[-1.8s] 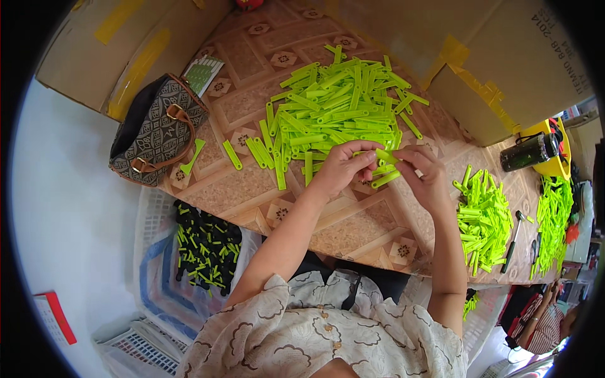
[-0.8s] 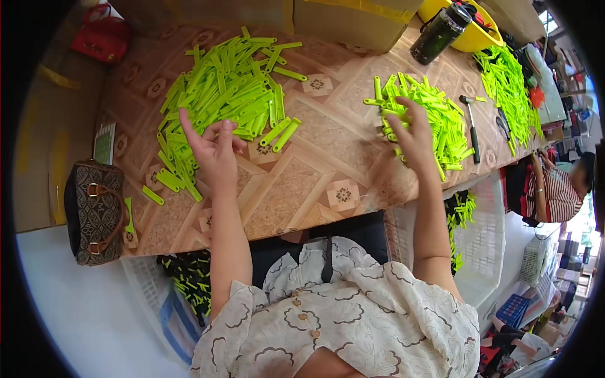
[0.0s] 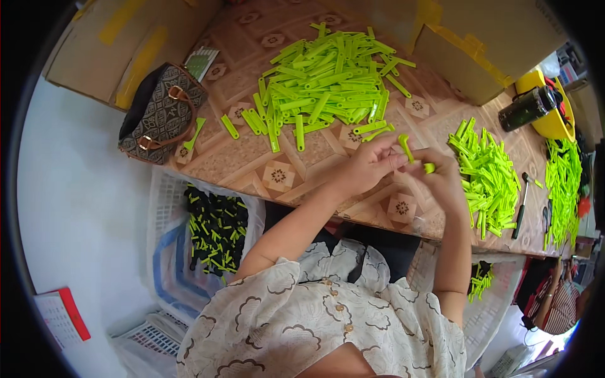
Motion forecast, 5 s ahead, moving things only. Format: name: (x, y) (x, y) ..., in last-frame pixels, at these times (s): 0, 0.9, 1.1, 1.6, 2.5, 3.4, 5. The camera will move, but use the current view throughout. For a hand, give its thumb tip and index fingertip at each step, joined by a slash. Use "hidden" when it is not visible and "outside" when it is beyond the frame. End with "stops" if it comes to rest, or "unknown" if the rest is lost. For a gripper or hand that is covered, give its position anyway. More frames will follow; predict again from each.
lime green plastic handle half: (405, 146) (363, 161) (364, 165) (359, 170) (361, 168) (361, 170) (370, 165)
lime green plastic handle cover: (429, 168) (378, 166) (377, 168) (363, 169) (365, 168) (365, 170) (374, 165)
left hand: (404, 158)/(413, 140) (363, 164)/(366, 141) (366, 171)/(368, 152) (363, 176)/(368, 160) (364, 175)/(367, 157) (364, 177)/(369, 163) (360, 165)/(367, 156)
right hand: (408, 169)/(409, 158) (380, 171)/(384, 162) (381, 174)/(384, 164) (374, 181)/(376, 171) (375, 185)/(376, 174) (378, 182)/(378, 171) (387, 171)/(392, 160)

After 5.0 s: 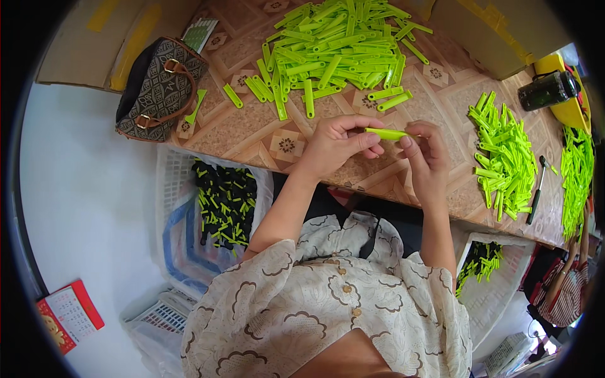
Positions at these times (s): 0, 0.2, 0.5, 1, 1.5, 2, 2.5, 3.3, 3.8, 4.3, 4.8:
lime green plastic handle half: (385, 134) (385, 136) (383, 139) (380, 141) (384, 143) (383, 140) (387, 140) (356, 119) (364, 130) (362, 131) (368, 125)
lime green plastic handle cover: (389, 134) (389, 136) (387, 138) (384, 141) (389, 143) (387, 140) (428, 146) (472, 154) hidden hidden hidden
lime green plastic handle piece: (394, 101) (394, 101) (394, 101) (394, 101) (394, 101) (394, 101) (394, 101) (394, 101) (394, 101) (420, 116) (438, 103)
left hand: (375, 134)/(382, 124) (377, 139)/(383, 125) (377, 145)/(384, 127) (374, 144)/(380, 130) (374, 144)/(381, 133) (379, 145)/(386, 131) (388, 150)/(390, 131) (354, 117)/(353, 107) (359, 121)/(360, 107) stops
right hand: (404, 141)/(409, 129) (402, 147)/(403, 132) (401, 150)/(402, 136) (399, 153)/(398, 138) (405, 146)/(400, 137) (400, 149)/(403, 135) (403, 149)/(405, 135) (493, 148)/(488, 141) (421, 94)/(429, 89) (418, 94)/(417, 86) (389, 97)/(383, 83)

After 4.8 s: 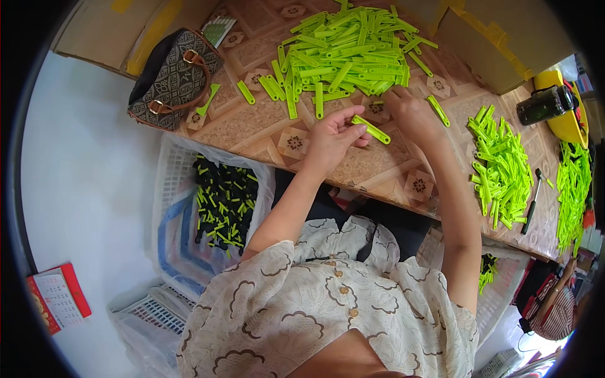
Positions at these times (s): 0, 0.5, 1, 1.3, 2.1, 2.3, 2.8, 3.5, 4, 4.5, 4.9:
lime green plastic handle half: (372, 129) (383, 133) (389, 139) (388, 142) (387, 145) (389, 143) (388, 142) (387, 137) (380, 127) (370, 118) (368, 122)
lime green plastic handle piece: (378, 101) (386, 130) (395, 140) (392, 143) (391, 147) (393, 145) (392, 142) (391, 136) (419, 127) hidden hidden
left hand: (362, 127)/(362, 111) (375, 136)/(380, 119) (378, 142)/(381, 125) (379, 146)/(383, 129) (378, 145)/(383, 130) (377, 143)/(383, 129) (376, 139)/(380, 126) (379, 138)/(384, 125) (369, 126)/(376, 116) (364, 128)/(367, 117) (362, 129)/(364, 117)
right hand: (392, 105)/(387, 92) (402, 135)/(404, 120) (405, 150)/(409, 135) (400, 153)/(404, 140) (401, 157)/(403, 143) (406, 155)/(407, 141) (402, 154)/(403, 142) (399, 154)/(400, 142) (426, 145)/(423, 136) (498, 160)/(508, 154) (437, 114)/(439, 104)

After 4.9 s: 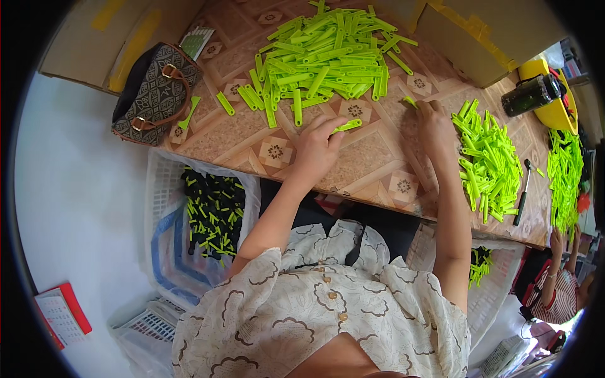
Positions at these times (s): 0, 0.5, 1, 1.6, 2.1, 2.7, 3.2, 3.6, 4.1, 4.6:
lime green plastic handle half: (347, 126) (348, 125) (349, 124) (355, 126) (358, 131) (358, 136) (359, 143) (369, 153) (363, 171) (351, 181)
lime green plastic handle piece: (412, 103) (391, 126) stops
lime green plastic handle cover: hidden hidden (414, 92) (340, 227) (351, 229) (364, 231) (402, 163) (410, 157) (368, 176) (355, 184)
left hand: (341, 134)/(342, 121) (345, 134)/(345, 120) (347, 135)/(346, 121) (351, 136)/(353, 123) (351, 138)/(353, 124) (355, 144)/(355, 131) (358, 151)/(359, 137) (368, 161)/(372, 147) (365, 180)/(374, 162) (353, 188)/(365, 175)
right hand: (418, 113)/(420, 101) (386, 80)/(393, 79) (416, 99)/(417, 96) (395, 161)/(399, 153) (344, 213)/(344, 198) (378, 229)/(379, 222) (418, 167)/(417, 151) (411, 169)/(414, 160) (382, 189)/(385, 178) (373, 199)/(371, 188)

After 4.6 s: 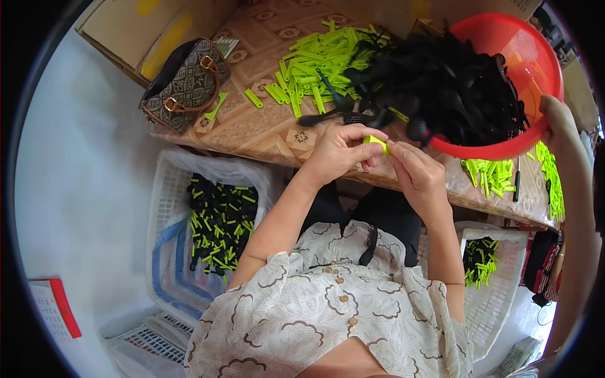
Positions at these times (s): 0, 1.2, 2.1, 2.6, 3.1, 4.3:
lime green plastic handle half: (375, 145) (387, 143) (409, 147) (395, 150) (404, 144) (413, 143)
lime green plastic handle cover: (380, 145) (392, 143) hidden hidden hidden hidden
left hand: (378, 149)/(386, 141) (387, 143)/(390, 134) (396, 136)/(405, 130) (389, 144)/(398, 135) (390, 136)/(399, 133) (361, 158)/(360, 150)
right hand: (394, 159)/(393, 147) (403, 154)/(403, 141) (483, 156)/(484, 149) (401, 161)/(398, 147) (412, 144)/(407, 136) (410, 142)/(410, 133)

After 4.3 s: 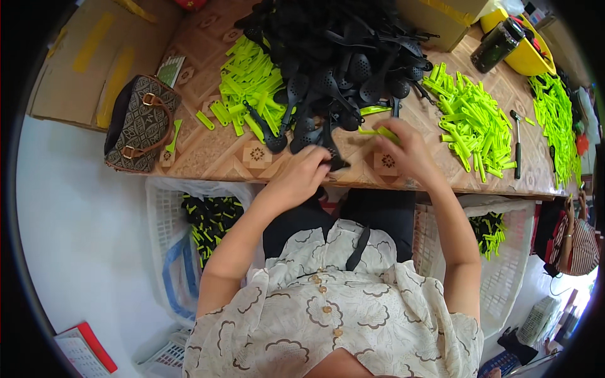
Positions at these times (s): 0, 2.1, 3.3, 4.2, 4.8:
lime green plastic handle half: (386, 134) (376, 160) (383, 144) (408, 174) (358, 111)
black slotted spoon: (333, 153) (361, 167) (347, 155) (374, 180) (331, 163)
left hand: (325, 164)/(322, 155) (368, 172)/(373, 173) (364, 159)/(364, 148) (391, 174)/(393, 184) (345, 131)/(355, 126)
right hand: (381, 134)/(380, 123) (404, 161)/(389, 151) (389, 149)/(385, 138) (425, 170)/(427, 153) (379, 133)/(370, 116)

